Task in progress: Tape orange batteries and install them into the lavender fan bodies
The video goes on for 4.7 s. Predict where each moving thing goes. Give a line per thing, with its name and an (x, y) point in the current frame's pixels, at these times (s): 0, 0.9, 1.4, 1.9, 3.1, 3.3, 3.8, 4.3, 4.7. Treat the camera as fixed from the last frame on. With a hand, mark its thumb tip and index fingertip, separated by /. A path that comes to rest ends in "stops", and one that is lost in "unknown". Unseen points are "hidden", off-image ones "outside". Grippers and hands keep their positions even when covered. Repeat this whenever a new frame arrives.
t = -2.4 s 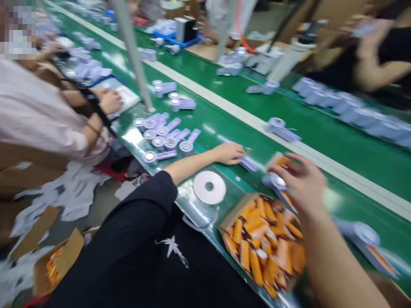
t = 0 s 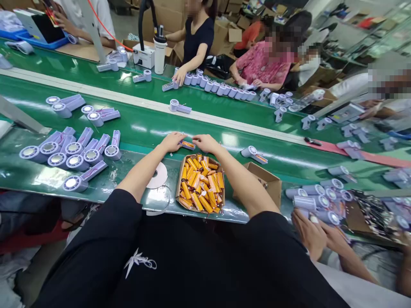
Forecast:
white tape roll: (156, 175) (156, 175) (153, 175) (152, 161) (167, 172) (166, 169) (165, 180) (157, 178) (157, 178)
lavender fan body: (182, 142) (193, 146) (213, 145) stops
lavender fan body: (101, 118) (101, 118) (101, 118) (101, 118) (101, 118) (101, 118) (101, 118) (137, 124) (148, 130)
orange battery: (188, 145) (196, 148) (221, 148) stops
orange battery: hidden hidden hidden hidden (198, 163) (198, 171) (199, 166) (213, 162) (225, 168)
left hand: (181, 147)/(187, 138) (187, 148)/(192, 138) (143, 189)/(152, 179) (145, 178)/(151, 170) (162, 188)/(169, 178) (155, 182)/(169, 174) (170, 203)/(171, 189) (148, 133)/(145, 127) (154, 131)/(153, 132)
right hand: (192, 144)/(190, 143) (194, 147)/(196, 148) (216, 175)/(212, 176) (162, 218)/(168, 219) (192, 186)/(188, 183) (188, 183)/(187, 167) (207, 165)/(200, 157) (207, 169)/(219, 154) (221, 170)/(228, 162)

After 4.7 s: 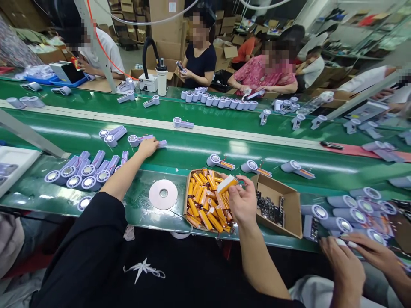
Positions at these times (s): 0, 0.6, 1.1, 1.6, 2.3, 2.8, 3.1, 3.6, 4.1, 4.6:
white tape roll: (163, 194) (163, 194) (163, 194) (163, 194) (168, 193) (146, 180) (145, 178) (151, 181) (170, 190) (175, 192)
lavender fan body: (154, 145) (170, 154) (172, 154) (188, 156) (217, 160) stops
orange battery: (227, 184) (179, 148) hidden hidden (223, 163) stops
left hand: (160, 146)/(159, 148) (170, 146)/(169, 147) (175, 145)/(174, 146) (175, 175)/(175, 166) (169, 219)/(166, 200) (156, 199)/(151, 182) (154, 197)/(148, 180) (156, 199)/(153, 183) (162, 202)/(172, 195) (163, 204)/(178, 195)
right hand: (227, 184)/(233, 176) (176, 149)/(173, 144) (177, 159)/(176, 156) unknown

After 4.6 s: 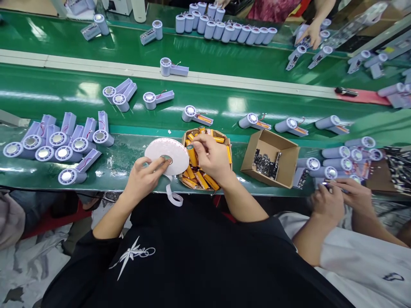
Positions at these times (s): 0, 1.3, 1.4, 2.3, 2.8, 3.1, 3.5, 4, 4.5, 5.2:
white tape roll: (167, 157) (165, 150) (166, 145) (147, 155) stops
lavender fan body: (157, 98) (157, 98) (157, 98) (175, 99) (180, 115) (181, 114) (183, 113) (196, 107) (204, 106) (224, 103)
orange battery: (193, 152) (196, 147) (203, 145) hidden hidden hidden hidden (221, 83) (215, 99) (232, 111)
left hand: (156, 171)/(171, 160) (155, 162)/(174, 156) (156, 160)/(173, 153) (179, 102)/(176, 96) (181, 117)/(180, 113) unknown
right hand: (191, 144)/(186, 140) (186, 151)/(182, 140) (187, 148)/(185, 135) (239, 142)/(249, 128) (270, 137)/(276, 121) (261, 137)/(262, 120) (238, 118)/(240, 106) (201, 111)/(203, 100) (203, 118)/(201, 110) (216, 123)/(210, 119)

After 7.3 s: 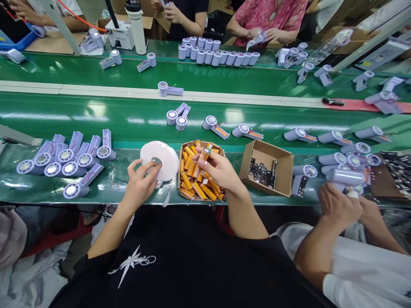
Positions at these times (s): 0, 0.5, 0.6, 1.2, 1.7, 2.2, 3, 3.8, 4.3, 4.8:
white tape roll: (159, 161) (166, 161) (166, 158) (147, 168) (147, 168) (147, 168) (147, 168) (147, 168) (143, 166) (150, 157)
lavender fan body: (175, 114) (175, 114) (175, 114) (175, 114) (185, 112) (155, 131) (168, 134) (171, 130) (203, 126) (203, 126)
orange battery: (205, 154) (191, 162) (191, 158) (286, 130) (242, 171) (232, 175) (175, 126) (195, 127) (212, 127) (212, 127)
left hand: (152, 176)/(161, 165) (153, 176)/(169, 169) (158, 176)/(170, 166) (152, 185)/(152, 173) (183, 126)/(189, 114) (162, 136)/(161, 133) (172, 129)/(169, 128) (178, 123)/(175, 123) (147, 176)/(149, 165) (148, 173)/(151, 162)
right hand: (196, 160)/(192, 152) (184, 169)/(195, 172) (185, 161)/(189, 159) (277, 131)/(276, 115) (238, 172)/(249, 162) (231, 176)/(233, 167) (171, 133)/(171, 125) (172, 132)/(174, 131) (216, 164)/(213, 167) (160, 208)/(167, 212)

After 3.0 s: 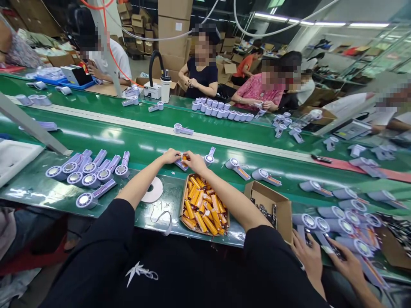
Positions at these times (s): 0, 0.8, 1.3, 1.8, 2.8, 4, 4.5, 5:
white tape roll: (151, 189) (151, 189) (150, 188) (162, 179) (169, 183) (176, 210) (149, 183) (149, 183)
lavender fan body: (179, 163) (183, 160) (213, 162) stops
lavender fan body: (210, 157) (210, 157) (210, 157) (210, 157) (210, 157) (210, 157) (210, 157) (238, 150)
orange battery: (186, 157) (204, 161) (220, 164) stops
orange battery: hidden hidden hidden hidden (202, 187) (259, 170) (267, 201) (274, 230)
left hand: (182, 159)/(179, 158) (188, 155)/(185, 154) (152, 198)/(156, 187) (158, 193)/(164, 183) (160, 195)/(171, 186) (172, 219)/(173, 206) (233, 169)/(228, 157) (215, 157)/(217, 159)
right hand: (182, 162)/(182, 155) (183, 162)/(184, 161) (220, 197)/(217, 199) (164, 230)/(168, 237) (201, 192)/(199, 172) (251, 174)/(250, 167) unknown

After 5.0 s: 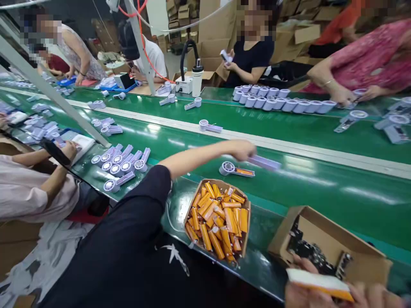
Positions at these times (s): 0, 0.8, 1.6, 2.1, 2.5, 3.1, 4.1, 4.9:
white tape roll: (158, 180) (158, 180) (158, 180) (158, 180) (158, 180) (158, 180) (158, 180) (153, 171)
lavender fan body: (233, 169) (233, 169) (233, 169) (250, 174) (260, 177) (264, 177) (273, 182) (264, 186)
lavender fan body: (256, 159) (196, 159) (195, 159) (197, 160) (213, 168) stops
orange battery: (244, 172) (244, 172) (244, 172) (259, 177) hidden hidden (284, 186) (276, 191)
orange battery: (320, 286) (177, 161) (193, 167) (202, 170) (219, 175) stops
left hand: (238, 162)/(241, 165) (202, 154)/(199, 155) (208, 157)/(205, 158) (219, 155)/(222, 149) (253, 179)/(252, 173) (255, 181)/(258, 174) (190, 183)/(194, 177) (154, 189)/(155, 173)
right hand: (302, 269)/(332, 269) (196, 164)/(197, 157) (198, 168)/(199, 163) (263, 171)/(262, 169) (258, 176)/(258, 176) (264, 175)/(261, 176) (281, 183)/(290, 178) (166, 237)/(171, 228)

